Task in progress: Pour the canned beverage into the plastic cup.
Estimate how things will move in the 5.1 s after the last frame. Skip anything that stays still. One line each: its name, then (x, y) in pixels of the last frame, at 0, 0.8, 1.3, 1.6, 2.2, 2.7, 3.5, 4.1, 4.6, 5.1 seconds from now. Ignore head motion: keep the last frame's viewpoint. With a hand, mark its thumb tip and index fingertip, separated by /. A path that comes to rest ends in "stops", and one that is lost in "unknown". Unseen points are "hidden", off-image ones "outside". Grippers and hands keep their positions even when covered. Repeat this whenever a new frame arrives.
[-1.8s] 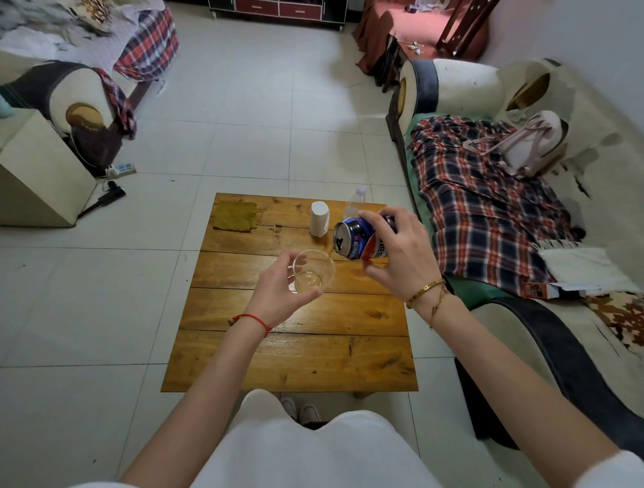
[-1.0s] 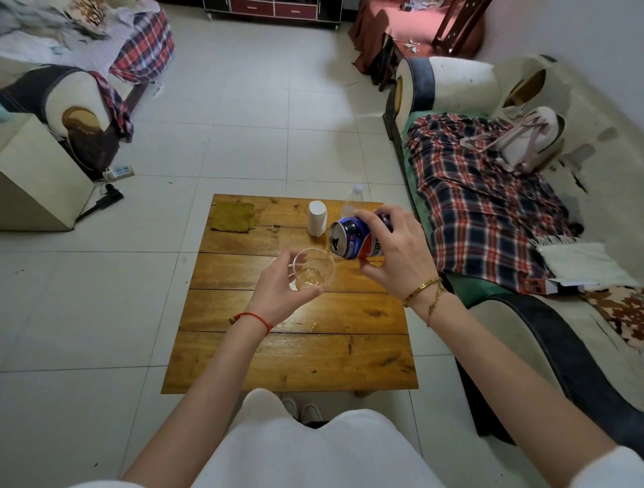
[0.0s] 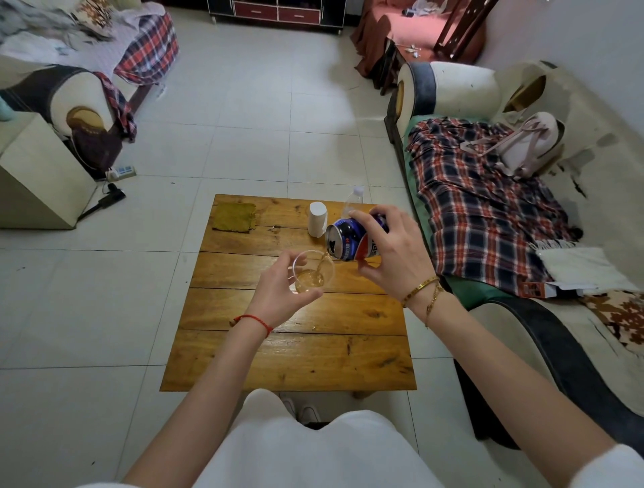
blue Pepsi can: (355, 237) (354, 235) (354, 234) (353, 234) (354, 232) (355, 230) (354, 240) (362, 250) (352, 303) (345, 316)
clear plastic cup: (312, 273) (312, 273) (311, 276) (311, 277) (311, 279) (312, 279) (317, 274) (293, 258) (285, 297) (285, 312)
left hand: (325, 292)/(308, 258) (324, 291)/(308, 257) (323, 295)/(308, 259) (322, 296)/(308, 261) (323, 299)/(309, 265) (324, 296)/(310, 262) (329, 291)/(316, 259) (306, 271)/(287, 246) (295, 306)/(279, 289) (294, 321)/(277, 305)
right hand: (359, 264)/(359, 214) (361, 259)/(358, 211) (363, 255)/(359, 209) (364, 255)/(358, 208) (367, 252)/(359, 206) (367, 252)/(360, 205) (363, 260)/(357, 217) (348, 264)/(368, 240) (341, 315)/(357, 296) (335, 323)/(351, 308)

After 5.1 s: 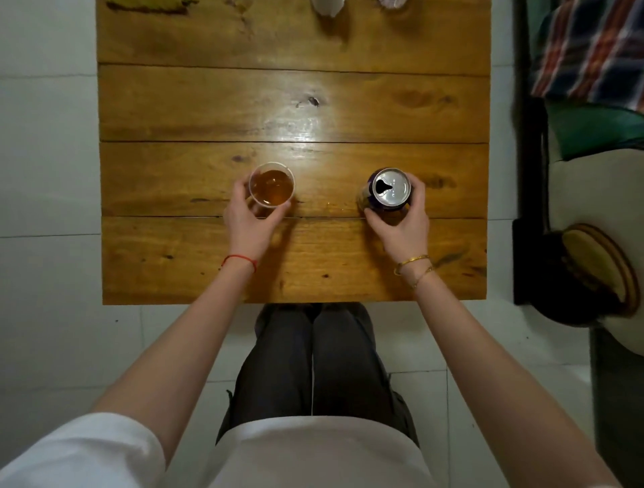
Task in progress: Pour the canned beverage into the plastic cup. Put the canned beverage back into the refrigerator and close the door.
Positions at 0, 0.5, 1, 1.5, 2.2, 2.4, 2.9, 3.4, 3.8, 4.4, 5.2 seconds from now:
blue Pepsi can: (385, 193) (387, 195) (389, 198) (368, 235) outside outside outside outside hidden hidden hidden
left hand: (289, 204)/(255, 174) (283, 224)/(244, 198) (341, 236)/(346, 232) (330, 249)/(348, 252) outside outside outside outside unknown
right hand: (365, 209)/(396, 178) (373, 215)/(408, 179) (378, 218)/(406, 184) (366, 275)/(396, 208) outside outside unknown

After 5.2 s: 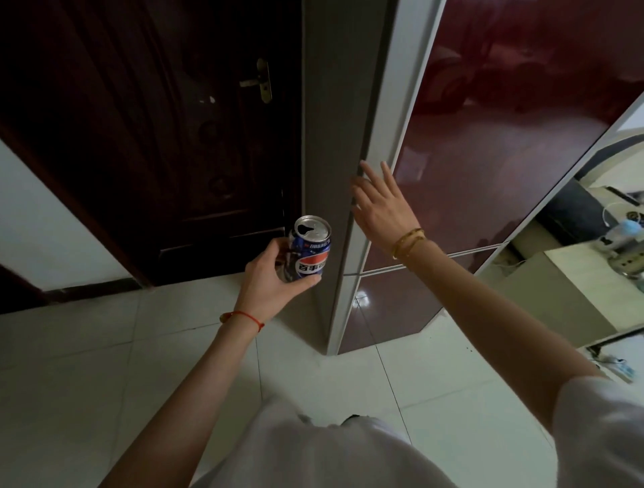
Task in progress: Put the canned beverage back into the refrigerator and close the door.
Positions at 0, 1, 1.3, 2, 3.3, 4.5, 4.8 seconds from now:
blue Pepsi can: (309, 249) (349, 223) (406, 240) (553, 309) outside outside outside
dark red upper refrigerator door: (493, 131) (527, 131) (535, 168) outside outside outside outside
left hand: (320, 278)/(298, 245) (356, 256)/(341, 217) (405, 278)/(399, 230) (537, 347)/(553, 295) outside outside outside
right hand: (356, 203)/(354, 187) (402, 225)/(392, 207) (456, 266)/(493, 237) outside outside outside outside

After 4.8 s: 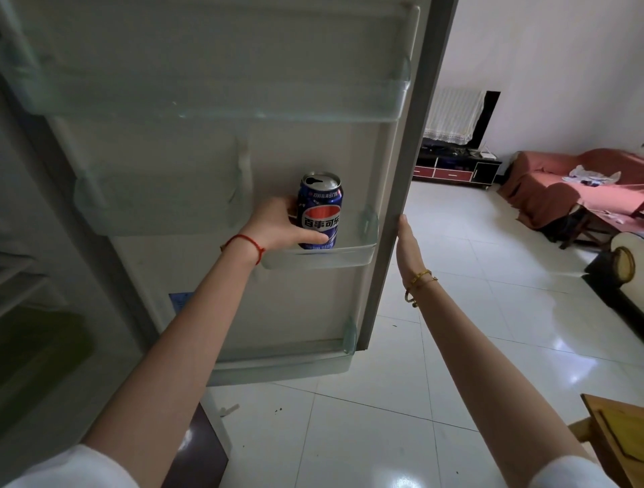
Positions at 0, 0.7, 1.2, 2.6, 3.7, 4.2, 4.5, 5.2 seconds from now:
dark red upper refrigerator door: (247, 171) (243, 172) (247, 178) (381, 428) hidden hidden hidden outside
left hand: (328, 241)/(319, 216) (316, 234)/(286, 203) (337, 323)/(341, 286) outside outside outside unknown
right hand: (404, 217)/(391, 216) (403, 216)/(396, 217) (407, 230)/(394, 231) (430, 481)/(409, 423) outside outside outside outside

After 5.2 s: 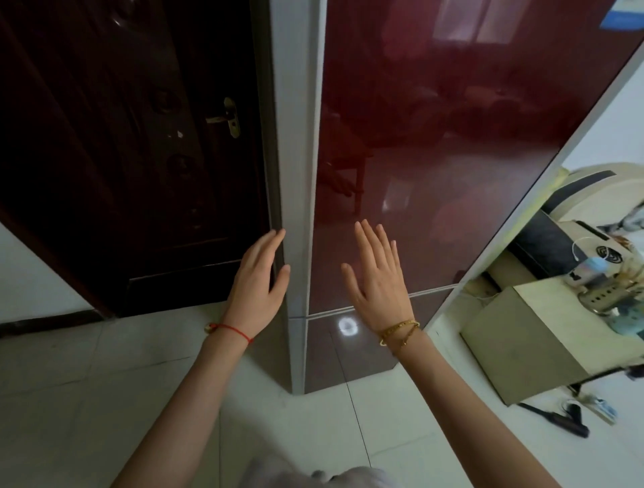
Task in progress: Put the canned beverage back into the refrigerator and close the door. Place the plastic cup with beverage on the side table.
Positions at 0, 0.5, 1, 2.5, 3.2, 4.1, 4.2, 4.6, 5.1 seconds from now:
left hand: (287, 264)/(281, 229) (328, 319)/(335, 287) (352, 412)/(376, 383) unknown
right hand: (346, 263)/(360, 225) (413, 334)/(431, 302) outside/(490, 487) unknown

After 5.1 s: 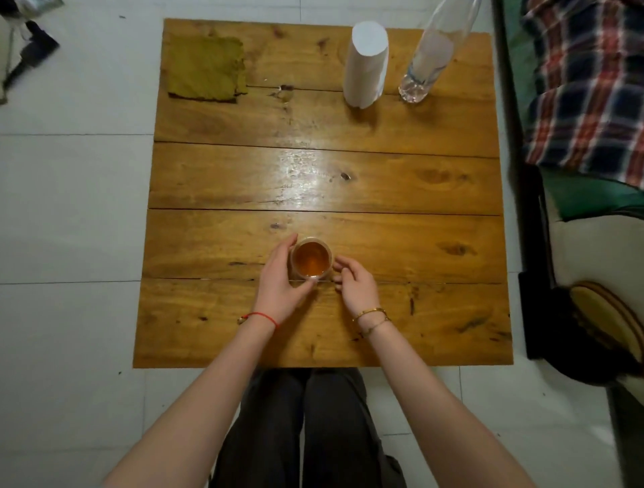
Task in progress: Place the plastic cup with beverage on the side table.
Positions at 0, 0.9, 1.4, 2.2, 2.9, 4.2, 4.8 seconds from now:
clear plastic cup: (311, 260) (240, 328) outside hidden hidden outside outside
left hand: (320, 279)/(295, 234) (270, 362)/(226, 287) outside outside unknown
right hand: (343, 269)/(333, 257) (303, 320)/(280, 318) (77, 466)/(38, 487) outside outside outside outside

